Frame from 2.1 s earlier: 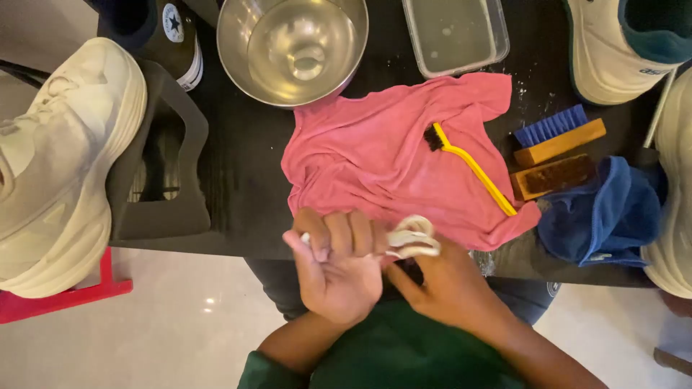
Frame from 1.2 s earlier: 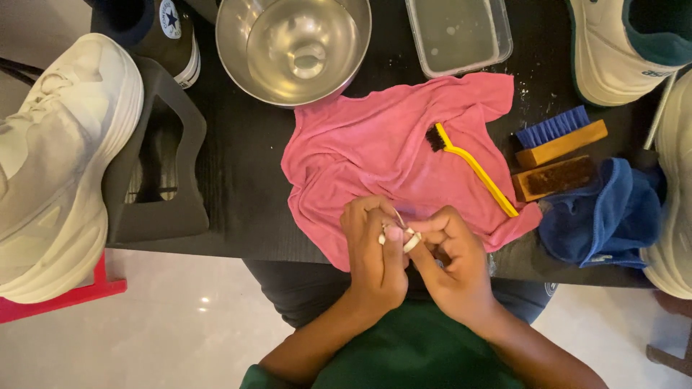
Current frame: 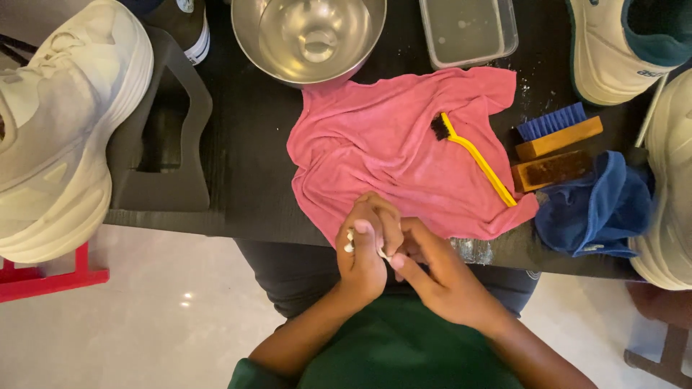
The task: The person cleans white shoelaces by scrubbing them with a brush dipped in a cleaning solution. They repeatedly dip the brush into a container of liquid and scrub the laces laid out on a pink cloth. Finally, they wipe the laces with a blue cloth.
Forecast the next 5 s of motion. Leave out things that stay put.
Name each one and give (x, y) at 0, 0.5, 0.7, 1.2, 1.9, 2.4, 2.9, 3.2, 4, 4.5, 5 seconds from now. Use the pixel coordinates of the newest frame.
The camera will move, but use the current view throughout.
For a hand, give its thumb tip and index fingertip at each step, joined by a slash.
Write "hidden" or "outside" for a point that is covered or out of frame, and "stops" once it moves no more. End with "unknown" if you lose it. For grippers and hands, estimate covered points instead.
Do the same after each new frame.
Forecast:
white shoelace bundle: (375, 246) (386, 195) (390, 165) stops
wooden brush with brown bristles: (552, 171) (552, 171) (552, 171) (552, 171) (548, 177) (541, 170) (407, 247) (355, 194) (309, 22) (305, 24) outside
left hand: (360, 223)/(384, 243) (402, 189)/(392, 189) (379, 170)/(385, 160) (386, 184)/(381, 142) (423, 214)/(420, 203) (416, 227)/(415, 218) (379, 264)/(391, 261) (310, 204)/(308, 214) (283, 65)/(274, 72) (282, 68)/(273, 69) (318, 94)/(292, 89)
right hand: (392, 256)/(387, 248) (404, 193)/(398, 193) (397, 159)/(394, 157) (489, 164)/(500, 142) (563, 187)/(560, 162) (555, 175)/(556, 173) (424, 279)/(430, 286) (370, 158)/(341, 122) (307, 28)/outside (307, 24)/outside outside

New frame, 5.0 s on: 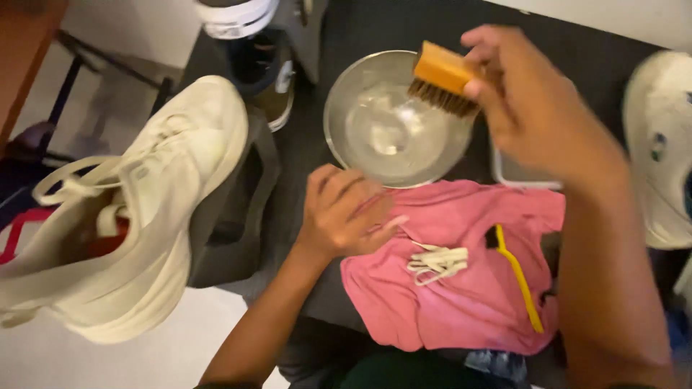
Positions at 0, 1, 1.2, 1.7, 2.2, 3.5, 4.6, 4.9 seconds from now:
white shoelace bundle: (438, 263) (438, 263) (438, 263) (438, 263) (438, 263) (441, 261) (421, 253) (425, 254)
wooden brush with brown bristles: (448, 79) (564, 118) (559, 129) (568, 121) (577, 122) (553, 171) (450, 244) (454, 238)
left hand: (409, 217)/(385, 206) (491, 234)/(514, 196) (496, 233)/(506, 196) (498, 234)/(488, 210) (494, 235)/(483, 212) (429, 294)/(436, 268) (418, 256)/(412, 260) (418, 256)/(413, 263)
right hand: (475, 86)/(469, 40) (540, 131)/(561, 111) (528, 142)/(556, 124) (537, 131)/(563, 111) (548, 130)/(582, 120) (548, 166)/(568, 142) (444, 253)/(447, 221) (446, 239)/(442, 223)

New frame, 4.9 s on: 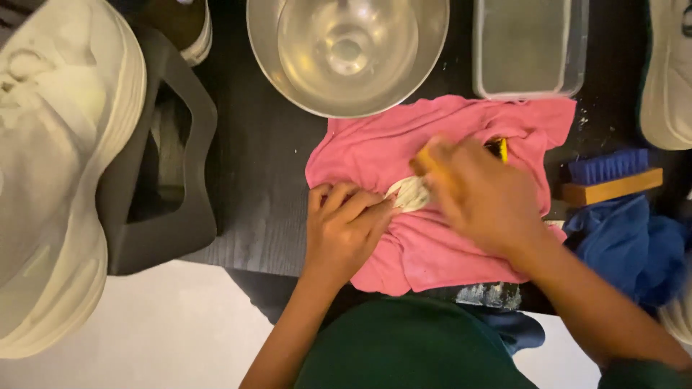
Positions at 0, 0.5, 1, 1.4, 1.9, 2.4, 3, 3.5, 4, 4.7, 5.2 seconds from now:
white shoelace bundle: (408, 194) (413, 194) (410, 198) (386, 214) (402, 206) (405, 207) (388, 210) (398, 208) (405, 183) (401, 179) (396, 190)
wooden brush with brown bristles: (438, 173) (439, 166) (433, 160) (407, 211) (421, 189) (425, 181) (410, 218) (420, 200) (408, 221) (401, 217) (412, 219)
left hand: (398, 199)/(392, 209) (396, 205)/(398, 206) (390, 208)/(394, 209) (387, 212)/(381, 216) (392, 212)/(387, 214) (390, 211)/(389, 215) (382, 210)/(378, 221) (385, 219)/(387, 220) (383, 216)/(381, 222) (378, 212)/(371, 226) (385, 218)/(381, 225)
right hand: (429, 174)/(424, 156) (425, 173)/(425, 143) (416, 170)/(433, 143) (398, 222)/(390, 195) (404, 190)/(402, 158) (414, 197)/(419, 168) (387, 229)/(386, 199) (411, 207)/(412, 173) (395, 235)/(390, 206) (388, 231)/(374, 201) (404, 224)/(402, 199)

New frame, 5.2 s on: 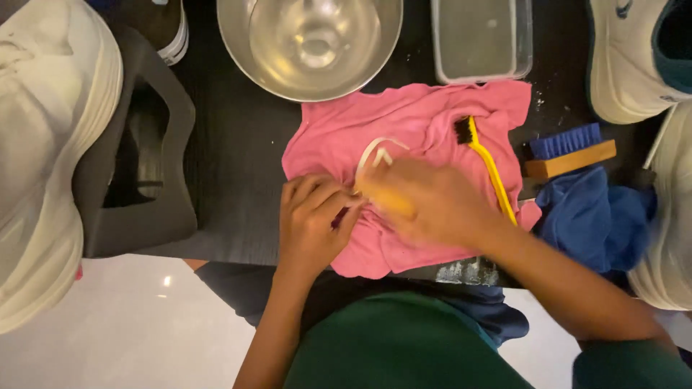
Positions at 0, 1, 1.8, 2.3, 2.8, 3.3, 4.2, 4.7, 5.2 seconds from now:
white shoelace bundle: (371, 173) (373, 175) (379, 173) (381, 188) (374, 179) (381, 161) (377, 182) (373, 183) (374, 187)
wooden brush with brown bristles: (385, 196) (386, 199) (391, 211) (417, 161) (394, 164) (376, 186) (401, 145) (391, 145) (386, 149)
right hand: (378, 201)/(374, 178) (385, 206)/(383, 165) (385, 219)/(367, 189) (398, 187)/(386, 148) (389, 185)/(393, 143) (374, 207)/(367, 188) (391, 168)/(397, 143) (383, 170)/(391, 158) (374, 171)/(376, 153)

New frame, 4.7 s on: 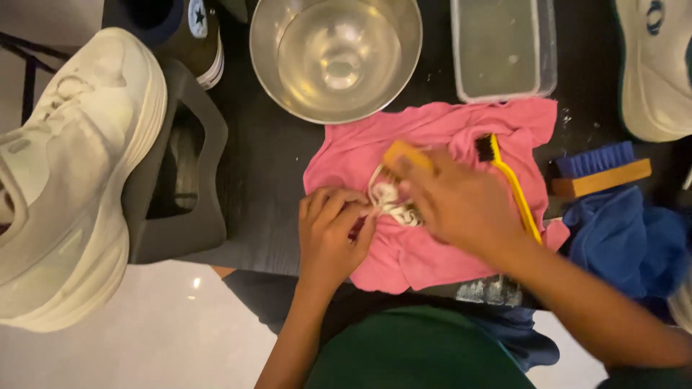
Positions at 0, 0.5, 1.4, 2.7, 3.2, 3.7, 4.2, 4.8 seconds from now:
white shoelace bundle: (391, 201) (392, 204) (387, 202) (394, 189) (383, 188) (390, 193) (388, 199) (390, 193)
wooden brush with brown bristles: (409, 164) (404, 168) (406, 184) (441, 184) (403, 185) (418, 162) (404, 197) (401, 205)
left hand: (373, 211)/(369, 216) (374, 213)/(369, 218) (376, 213)/(376, 205) (382, 213)/(377, 196) (369, 210)/(373, 204) (369, 209)/(369, 209) (368, 214)/(367, 215) (367, 213)/(363, 215)
right hand: (401, 189)/(409, 176) (392, 190)/(394, 172) (408, 208)/(403, 173) (427, 204)/(456, 155) (396, 206)/(408, 169) (402, 178)/(403, 147) (398, 211)/(392, 183) (389, 223)/(389, 194)

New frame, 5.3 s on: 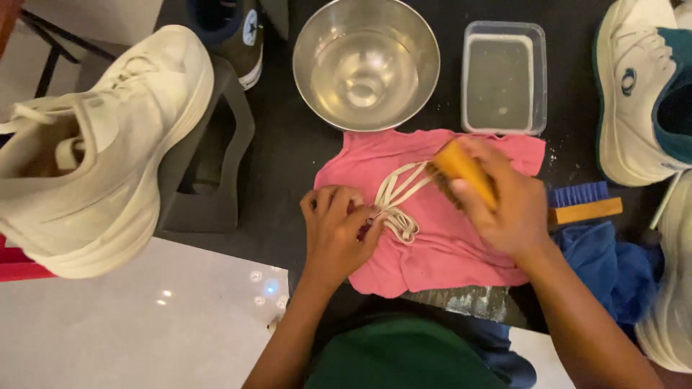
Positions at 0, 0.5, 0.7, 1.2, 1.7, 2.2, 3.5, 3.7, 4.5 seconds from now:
wooden brush with brown bristles: (462, 175) (411, 66) (351, 60) (360, 83) (390, 58) (539, 31) (522, 53) (524, 62) (519, 51)
left hand: (381, 217)/(374, 216) (362, 163)/(367, 127) (362, 166)/(368, 129) (358, 165)/(368, 133) (361, 167)/(370, 130) (461, 179)/(484, 147) (455, 154)/(447, 170) (458, 155)/(450, 168) (468, 146)/(475, 147)
right hand: (451, 182)/(459, 138) (428, 62)/(398, 62) (357, 73)/(363, 52) (368, 108)/(374, 75) (393, 85)/(394, 40) (522, 57)/outside (511, 56)/(522, 14) (513, 66)/(520, 27) (515, 63)/(512, 13)

